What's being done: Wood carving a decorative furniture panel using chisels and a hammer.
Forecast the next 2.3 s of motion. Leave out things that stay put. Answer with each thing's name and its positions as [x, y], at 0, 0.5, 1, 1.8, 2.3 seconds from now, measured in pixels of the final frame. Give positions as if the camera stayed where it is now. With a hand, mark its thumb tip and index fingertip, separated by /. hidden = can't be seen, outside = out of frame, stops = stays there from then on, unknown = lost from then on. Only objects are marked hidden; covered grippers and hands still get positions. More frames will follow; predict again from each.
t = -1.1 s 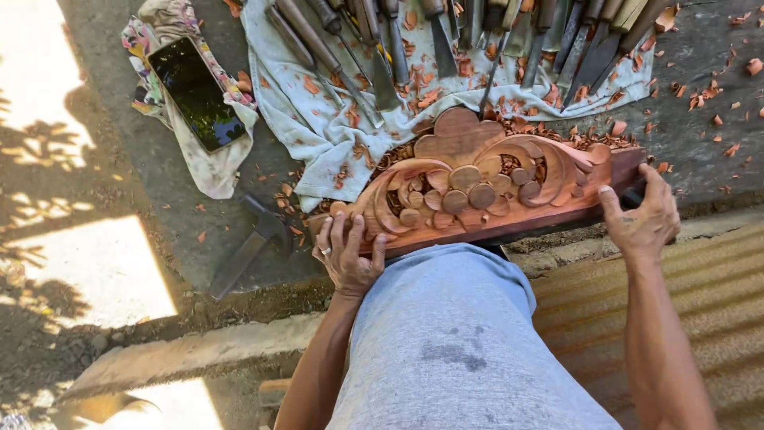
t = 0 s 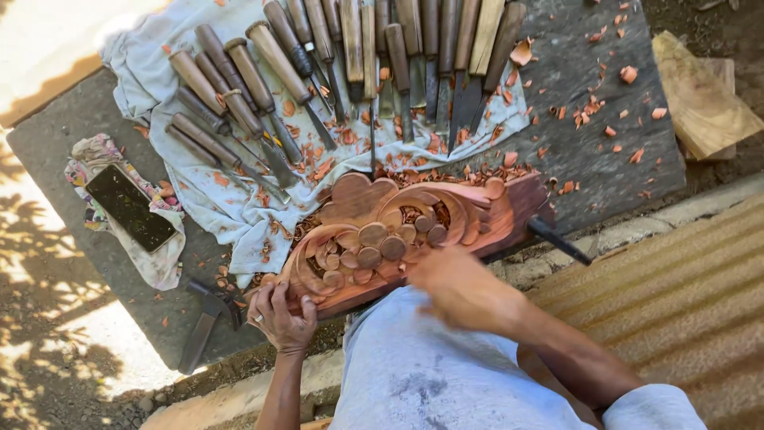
right hand: [417, 313]/[426, 293] [412, 84]/[417, 46] [372, 28]/outside [466, 64]/[487, 68] [462, 70]/[493, 69]

